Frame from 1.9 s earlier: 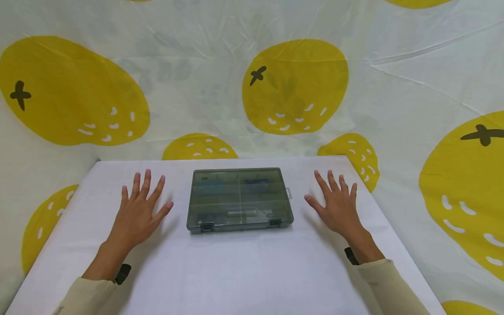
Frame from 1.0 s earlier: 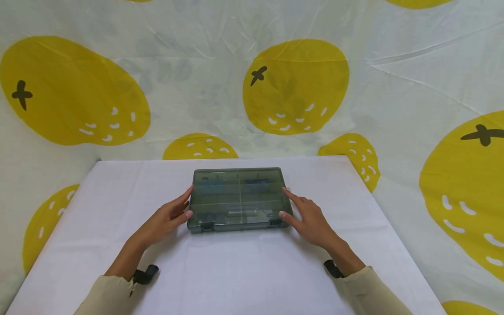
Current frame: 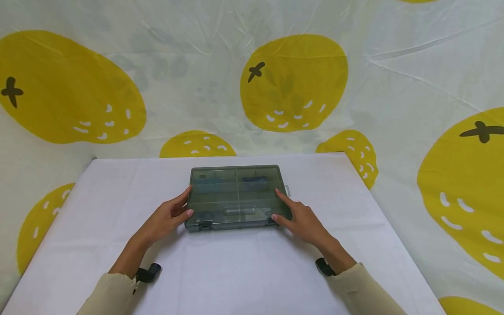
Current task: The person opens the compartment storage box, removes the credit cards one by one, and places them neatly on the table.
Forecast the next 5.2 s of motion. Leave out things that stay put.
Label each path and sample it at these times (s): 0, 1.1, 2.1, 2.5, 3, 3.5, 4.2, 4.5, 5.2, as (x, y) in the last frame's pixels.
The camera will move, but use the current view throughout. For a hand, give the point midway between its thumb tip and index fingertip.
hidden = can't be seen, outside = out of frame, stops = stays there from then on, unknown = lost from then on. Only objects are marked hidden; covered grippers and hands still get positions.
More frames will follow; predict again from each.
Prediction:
right hand: (280, 204) (281, 211) (264, 209) (228, 214) (212, 208) (209, 208) unknown

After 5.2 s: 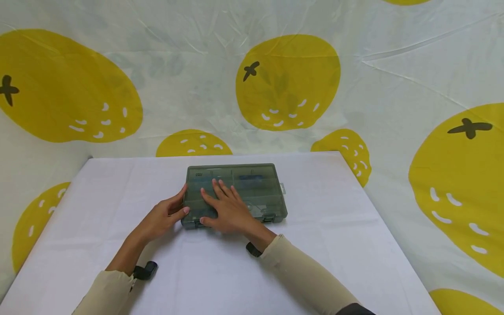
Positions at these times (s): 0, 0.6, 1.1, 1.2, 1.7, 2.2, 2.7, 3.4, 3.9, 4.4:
left hand: (192, 198) (192, 198) (191, 197) (192, 197) (192, 197) (191, 198) (191, 198) (188, 201) (191, 209) (192, 208)
right hand: (205, 205) (204, 210) (204, 214) (205, 215) (207, 214) (225, 215) (247, 215) (253, 205) (261, 185) (277, 168)

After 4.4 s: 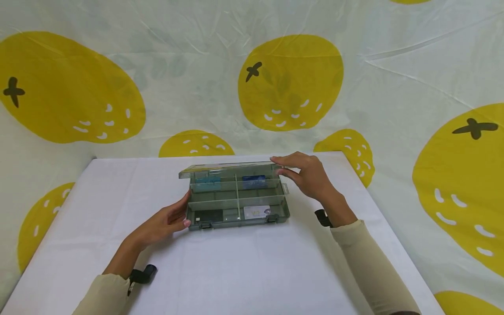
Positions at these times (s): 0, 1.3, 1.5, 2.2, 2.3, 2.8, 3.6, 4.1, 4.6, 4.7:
right hand: (280, 168) (294, 126) (293, 123) (287, 126) (286, 127) (285, 134) (281, 145) (278, 151) (261, 162) (260, 162)

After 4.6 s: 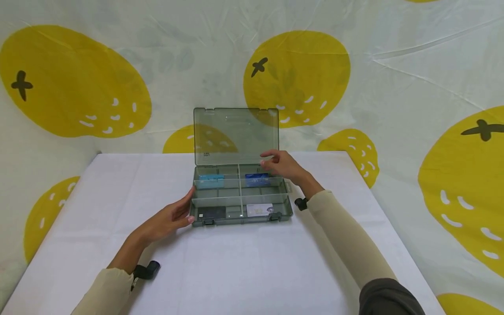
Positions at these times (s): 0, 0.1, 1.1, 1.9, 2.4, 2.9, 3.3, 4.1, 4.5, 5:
dark blue credit card: (257, 180) (257, 180) (252, 179) (251, 177) (251, 176) (254, 168) (272, 159) (296, 160) (296, 165) (295, 168)
right hand: (265, 159) (264, 160) (259, 160) (264, 162) (260, 170) (270, 163) (289, 156) (312, 157) (313, 162) (312, 164)

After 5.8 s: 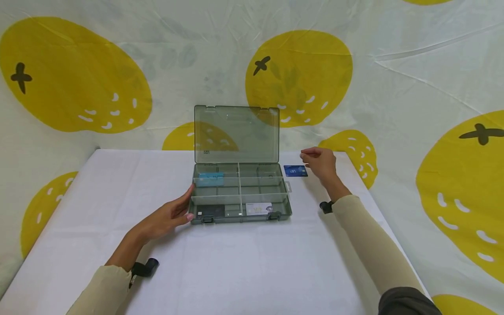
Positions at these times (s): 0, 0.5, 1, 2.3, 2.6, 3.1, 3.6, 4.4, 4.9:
right hand: (307, 153) (274, 148) (248, 153) (215, 165) (214, 167) (213, 166) (214, 166) (212, 168) (207, 167)

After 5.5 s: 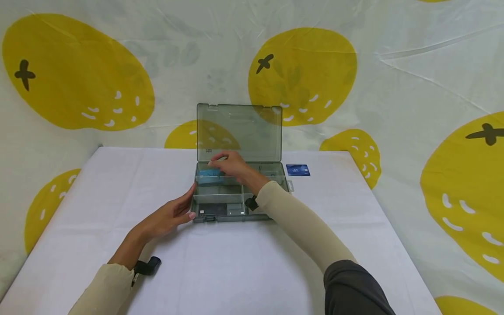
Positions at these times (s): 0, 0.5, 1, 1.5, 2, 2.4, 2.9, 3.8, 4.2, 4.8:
light blue credit card: (209, 177) (208, 175) (208, 174) (227, 160) (262, 157) (286, 161) (302, 169) (303, 183) (298, 185) (298, 185)
right hand: (213, 163) (218, 161) (220, 167) (242, 156) (279, 154) (303, 159) (319, 167) (319, 180) (320, 178) (297, 181)

